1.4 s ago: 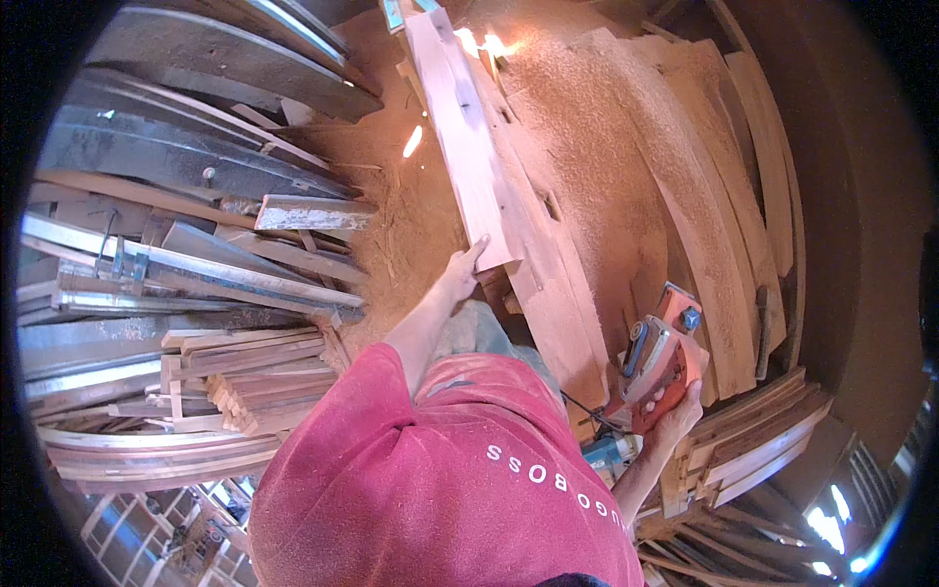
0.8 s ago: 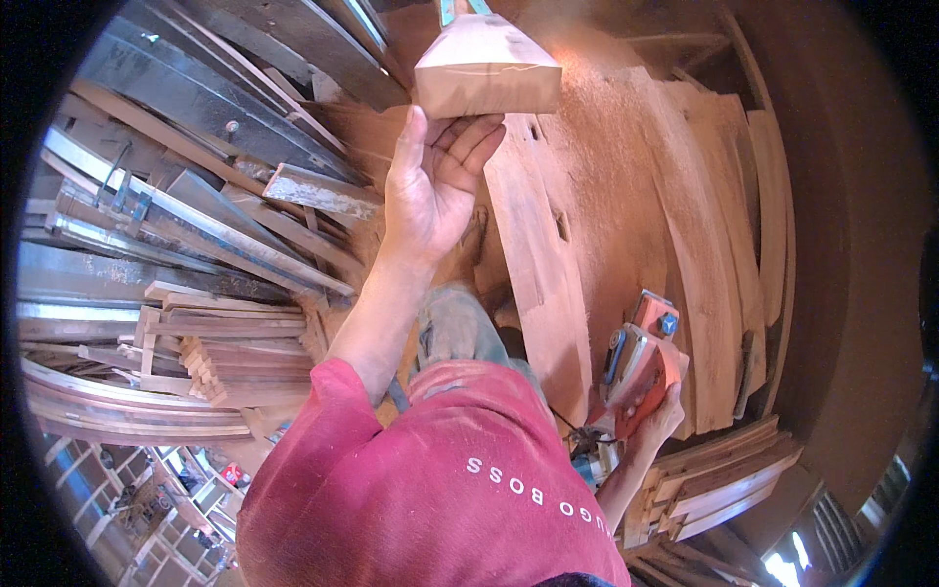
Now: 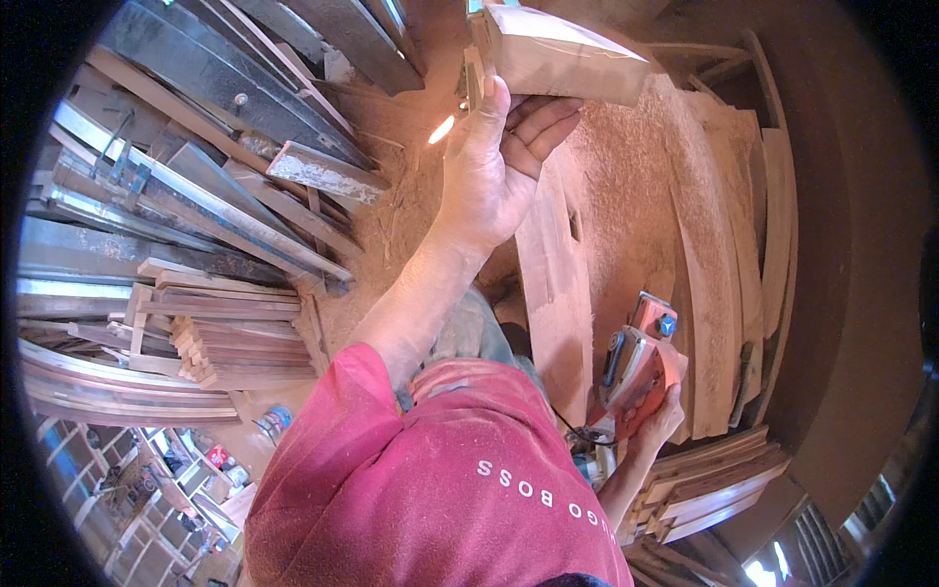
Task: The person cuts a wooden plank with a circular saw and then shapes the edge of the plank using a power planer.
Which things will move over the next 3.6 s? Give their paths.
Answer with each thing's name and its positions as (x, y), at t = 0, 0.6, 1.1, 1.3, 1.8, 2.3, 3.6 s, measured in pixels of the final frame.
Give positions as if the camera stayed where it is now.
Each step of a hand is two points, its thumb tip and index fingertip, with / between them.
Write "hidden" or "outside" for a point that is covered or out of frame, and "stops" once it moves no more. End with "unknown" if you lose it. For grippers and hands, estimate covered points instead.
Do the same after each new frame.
pale planed wooden plank: (558, 51) (560, 59) (534, 168) (521, 168) (522, 176) (524, 156) (512, 151)
orange power planer with blue knob: (640, 370) (631, 364) (609, 350) (579, 318) (534, 304) (530, 250) (502, 39)
left hand: (483, 81)/(529, 72) (476, 78)/(532, 74) (522, 241)/(514, 239) (504, 213)/(484, 198) (517, 107)/(509, 93) (528, 108)/(516, 98) (508, 224)/(495, 216)
right hand: (680, 385)/(653, 379) (674, 380)/(645, 387) (629, 372)/(610, 387) (593, 348)/(579, 354) (537, 346)/(532, 341) (533, 283)/(528, 288) (506, 34)/(506, 60)

